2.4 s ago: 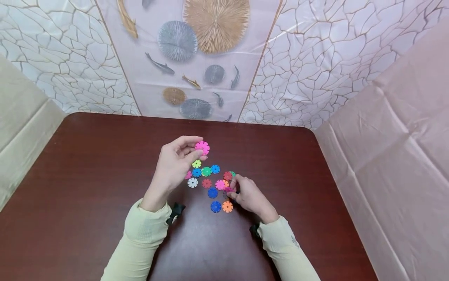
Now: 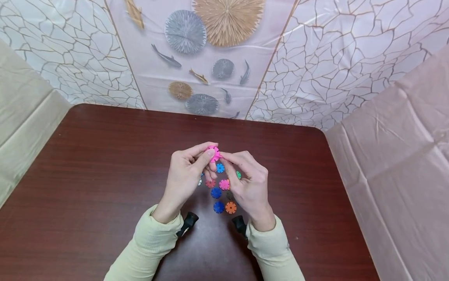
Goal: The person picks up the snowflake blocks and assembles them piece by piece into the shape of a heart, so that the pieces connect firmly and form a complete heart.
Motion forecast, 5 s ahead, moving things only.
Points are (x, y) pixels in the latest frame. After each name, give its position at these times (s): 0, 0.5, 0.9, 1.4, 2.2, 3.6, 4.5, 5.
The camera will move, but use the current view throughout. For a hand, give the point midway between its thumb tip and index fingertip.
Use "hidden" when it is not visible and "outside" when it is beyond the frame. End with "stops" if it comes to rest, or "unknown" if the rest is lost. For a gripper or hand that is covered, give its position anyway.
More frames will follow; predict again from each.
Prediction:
pink snowflake block: (213, 154) (208, 146) (203, 142) (205, 146) (208, 152) (215, 156) (207, 141) (201, 140)
pink snowflake block: (222, 156) (220, 151) (213, 147) (207, 158) (206, 165) (212, 168) (219, 144) (209, 130)
pink snowflake block: (224, 184) (224, 184) (224, 184) (224, 181) (226, 155) (225, 157) (209, 130) (190, 133)
left hand: (223, 147) (215, 144) (211, 141) (211, 141) (214, 148) (221, 152) (212, 140) (208, 141)
right hand: (224, 159) (237, 153) (232, 177) (227, 185) (231, 157) (228, 158) (239, 151) (244, 155)

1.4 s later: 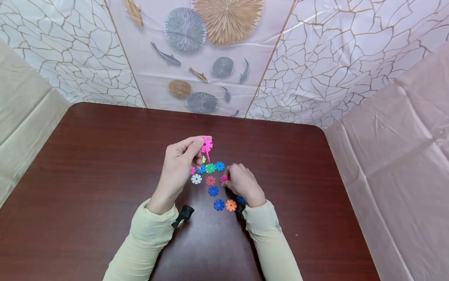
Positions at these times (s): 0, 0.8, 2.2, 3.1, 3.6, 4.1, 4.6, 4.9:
pink snowflake block: (206, 144) (208, 150) (215, 154) (207, 140) (201, 138) (207, 143) (216, 151) (221, 156)
pink snowflake block: (208, 156) (207, 163) (212, 166) (219, 142) (209, 128) (215, 134) (224, 143) (229, 152)
pink snowflake block: (224, 179) (227, 153) (225, 155) (209, 128) (191, 131) (199, 136) (206, 146) (212, 151)
red snowflake block: (233, 174) (233, 174) (233, 174) (233, 174) (233, 174) (233, 174) (239, 163) (243, 150)
left hand: (211, 139) (214, 146) (222, 150) (213, 138) (208, 139) (213, 140) (220, 149) (224, 154)
right hand: (227, 183) (231, 155) (229, 156) (240, 149) (244, 153) (239, 171) (242, 161) (248, 147)

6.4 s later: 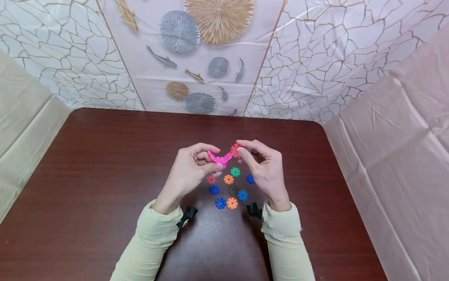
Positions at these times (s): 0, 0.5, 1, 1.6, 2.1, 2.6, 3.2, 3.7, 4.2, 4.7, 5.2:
pink snowflake block: (221, 162) (221, 163) (220, 163) (219, 163) (219, 163) (217, 156) (205, 165) (201, 165) stops
pink snowflake block: (229, 156) (228, 156) (227, 156) (228, 159) (227, 158) (225, 153) (212, 157) (208, 154) stops
pink snowflake block: (211, 155) (212, 157) (210, 156) (210, 156) (210, 156) (208, 149) hidden hidden (187, 154) stops
red snowflake block: (236, 151) (236, 149) (235, 149) (234, 152) (231, 151) (231, 148) (219, 148) (215, 148) (212, 147) stops
dark blue snowflake block: (250, 179) (250, 179) (250, 179) (250, 179) (250, 179) (250, 179) (250, 179) (250, 179) (249, 170) (221, 158) (220, 156)
left hand: (226, 159) (227, 162) (226, 161) (225, 161) (225, 160) (224, 152) (221, 150) (216, 146) (215, 140) stops
right hand: (242, 147) (242, 145) (245, 143) (242, 147) (240, 148) (241, 145) (244, 157) (256, 177) (255, 169) (230, 161) (227, 160)

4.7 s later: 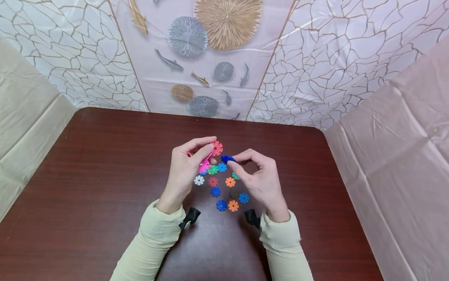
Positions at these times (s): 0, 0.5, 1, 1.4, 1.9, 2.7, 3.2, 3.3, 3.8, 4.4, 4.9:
dark blue snowflake block: (227, 159) (226, 157) (225, 156) (224, 156) (225, 154) (224, 148) (222, 148) (222, 148) (220, 147) (221, 149) (221, 153)
orange snowflake block: (230, 182) (230, 182) (230, 182) (230, 182) (230, 182) (230, 182) (229, 182) (230, 182) (229, 157) (236, 154) (231, 159)
right hand: (235, 163) (232, 162) (230, 161) (230, 160) (230, 158) (237, 183) (234, 184) (235, 184) (233, 159) (241, 152) (236, 158)

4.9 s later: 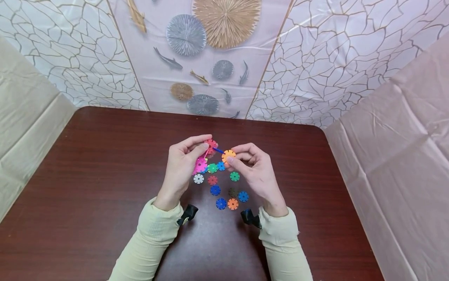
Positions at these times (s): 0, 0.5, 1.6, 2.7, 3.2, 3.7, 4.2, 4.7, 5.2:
pink snowflake block: (201, 165) (199, 167) (211, 145) (197, 146) (186, 144) (183, 146) (181, 144) (182, 153) (179, 155)
pink snowflake block: (206, 155) (204, 157) (220, 137) (207, 139) (193, 137) (192, 136) (191, 136) (190, 142) (188, 147)
pink snowflake block: hidden hidden (202, 137) (189, 136) (176, 133) (173, 134) (174, 134) (174, 144) (172, 146)
red snowflake block: (211, 146) (210, 148) (226, 130) (215, 134) (200, 130) (196, 130) (198, 130) (194, 134) (193, 139)
dark blue snowflake block: (219, 151) (217, 154) (233, 137) (222, 142) (207, 138) (204, 137) (205, 137) (203, 139) (201, 144)
orange snowflake block: (229, 157) (228, 161) (240, 144) (228, 152) (213, 148) (212, 147) (213, 147) (214, 146) (212, 152)
green snowflake block: (234, 176) (234, 176) (234, 176) (234, 176) (234, 176) (234, 176) (235, 176) (229, 160) (221, 165)
left hand: (214, 140) (214, 141) (210, 134) (210, 132) (203, 131) (202, 129) (193, 123) (194, 127) (192, 132)
right hand: (235, 156) (232, 160) (248, 145) (236, 153) (234, 157) (239, 176) (240, 175) (235, 162) (226, 167)

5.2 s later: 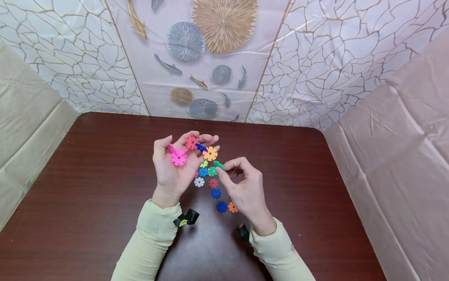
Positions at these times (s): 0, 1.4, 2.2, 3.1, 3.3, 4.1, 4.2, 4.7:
pink snowflake block: (179, 158) (184, 162) (189, 165) (191, 155) (190, 156) (184, 153) stops
pink snowflake block: (187, 150) (193, 152) (196, 154) (199, 145) (198, 146) (192, 143) stops
pink snowflake block: (173, 149) (178, 154) (182, 158) (181, 147) (180, 147) (176, 148) stops
red snowflake block: (192, 142) (196, 144) (198, 146) (204, 138) (203, 139) (196, 136) stops
dark blue snowflake block: (201, 147) (205, 149) (208, 150) (213, 144) (212, 144) (205, 141) stops
orange snowflake block: (210, 153) (215, 156) (217, 155) (221, 151) (221, 152) (214, 147) (215, 147) (213, 144)
green snowflake block: (219, 165) (219, 164) (221, 163) (225, 162) (223, 164) (217, 160) (218, 159) (217, 155)
light blue snowflake block: hidden hidden hidden hidden hidden (243, 195) (242, 194) (234, 187)
left hand: (191, 135) (197, 138) (201, 141) (202, 135) stops
right hand: (225, 169) (223, 168) (223, 166) (226, 167) (229, 172) (246, 196) (246, 195) (238, 189)

